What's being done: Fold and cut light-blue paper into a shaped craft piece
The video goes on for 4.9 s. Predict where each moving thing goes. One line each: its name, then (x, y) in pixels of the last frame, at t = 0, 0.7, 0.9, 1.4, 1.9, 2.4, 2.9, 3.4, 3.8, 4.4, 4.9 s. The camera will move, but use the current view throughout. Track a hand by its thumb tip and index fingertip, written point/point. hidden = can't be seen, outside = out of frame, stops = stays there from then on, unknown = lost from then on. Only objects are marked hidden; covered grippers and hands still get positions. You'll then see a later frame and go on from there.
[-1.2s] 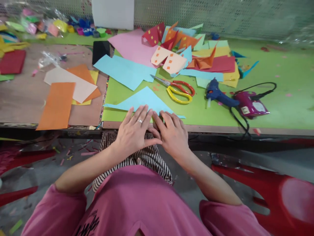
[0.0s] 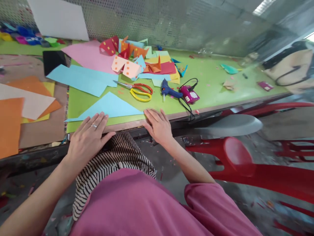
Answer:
light-blue folded paper triangle: (109, 107) (115, 109) (96, 107) (104, 100) (115, 112) (112, 117) (112, 119) (109, 120) (110, 121) (110, 123) (105, 107)
left hand: (113, 131)/(109, 114) (89, 127)/(87, 118) (78, 120)/(81, 106) (74, 117)/(71, 103) (108, 134)/(115, 122) (111, 136)/(115, 131) (111, 124)/(104, 107) (105, 113)/(95, 99) (103, 115)/(94, 98) (104, 114)/(94, 99) (101, 109)/(89, 94)
right hand: (140, 123)/(142, 111) (141, 119)/(138, 118) (137, 116)/(136, 116) (136, 119)/(131, 114) (139, 125)/(129, 117) (127, 132)/(117, 126) (118, 121)/(111, 111) (104, 115)/(103, 106) (98, 114)/(98, 103) (100, 114)/(100, 104) (106, 127)/(101, 120)

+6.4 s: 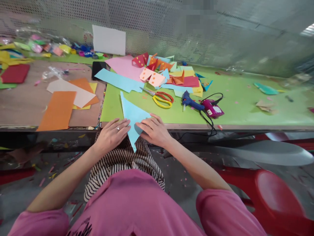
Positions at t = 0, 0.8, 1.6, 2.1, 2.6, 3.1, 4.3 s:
light-blue folded paper triangle: (134, 119) (135, 119) (132, 116) (129, 120) (131, 119) (131, 122) (125, 114)
left hand: (127, 131)/(131, 128) (120, 118)/(120, 109) (127, 116)/(122, 120) (128, 116)/(124, 115) (126, 112)/(121, 110) (129, 118)/(125, 114) (125, 115)/(121, 111)
right hand: (139, 131)/(135, 124) (143, 122)/(134, 120) (134, 135)/(122, 139) (136, 126)/(129, 126) (152, 111)/(145, 99) (147, 120)/(146, 121) (143, 125)/(144, 123)

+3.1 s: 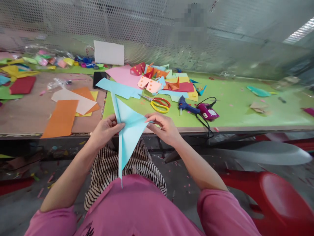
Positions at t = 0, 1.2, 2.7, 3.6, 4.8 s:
light-blue folded paper triangle: (130, 127) (125, 119) hidden (131, 121) (135, 139)
left hand: (129, 123)/(125, 119) (125, 121)/(121, 116) (117, 126)/(118, 115) (111, 114)/(111, 115) (132, 137)/(128, 128)

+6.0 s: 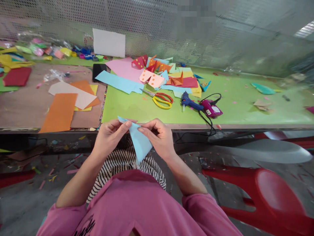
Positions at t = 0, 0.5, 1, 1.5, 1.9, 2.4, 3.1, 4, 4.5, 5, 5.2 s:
light-blue folded paper triangle: (140, 142) (134, 135) (136, 137) (152, 119) (146, 118) (142, 114) (162, 97) (171, 88) (138, 114) (130, 108) (123, 100)
left hand: (133, 121)/(135, 123) (122, 115)/(125, 116) (122, 113)/(126, 116) (148, 144)/(145, 146) (144, 139)/(144, 141) (145, 135)/(145, 135) (139, 131)/(140, 130) (139, 127)/(139, 127) (143, 117)/(139, 115) (136, 114)/(130, 110) (132, 109)/(126, 105)
right hand: (137, 129)/(142, 129) (140, 131)/(142, 128) (144, 133)/(145, 133) (161, 122)/(161, 124) (156, 123)/(155, 123) (150, 125)/(153, 131) (170, 111)/(170, 117) (167, 109)/(167, 118) (144, 123)/(142, 126) (153, 104)/(153, 109) (165, 104)/(161, 99)

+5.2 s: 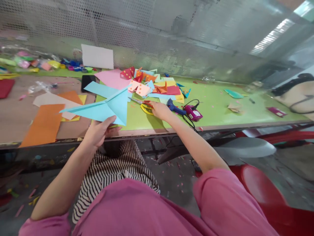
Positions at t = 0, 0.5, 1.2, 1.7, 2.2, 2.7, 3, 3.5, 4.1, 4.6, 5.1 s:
light-blue folded paper triangle: (109, 108) (98, 103) (108, 106) (110, 108) (112, 109) (113, 109) (112, 110) (113, 110) (113, 111) (114, 112) (115, 113)
red and yellow scissors: (145, 106) (142, 144) (137, 152) (136, 151) (135, 151) stops
left hand: (118, 116)/(113, 112) (105, 110)/(103, 105) (111, 114)/(109, 116) (113, 116)/(110, 117) unknown
right hand: (151, 110)/(148, 105) (148, 155)/(144, 147) (135, 167)/(133, 158) (136, 165)/(132, 158) (137, 164)/(132, 158) (135, 163)/(132, 158) (132, 164)/(132, 158) (132, 163)/(133, 158) (134, 163)/(136, 161) (134, 162)/(136, 160) (131, 160)/(137, 160)

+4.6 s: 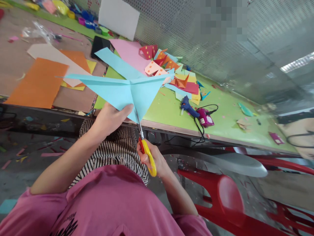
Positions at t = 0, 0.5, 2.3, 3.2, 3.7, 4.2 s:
light-blue folded paper triangle: (132, 94) (132, 95) (135, 99) (139, 106) (141, 108) (141, 110)
left hand: (133, 106)/(128, 107) (135, 107)/(130, 109) (131, 101)/(126, 113) (134, 110)/(129, 120) (136, 113)/(131, 124) (137, 114)/(132, 126)

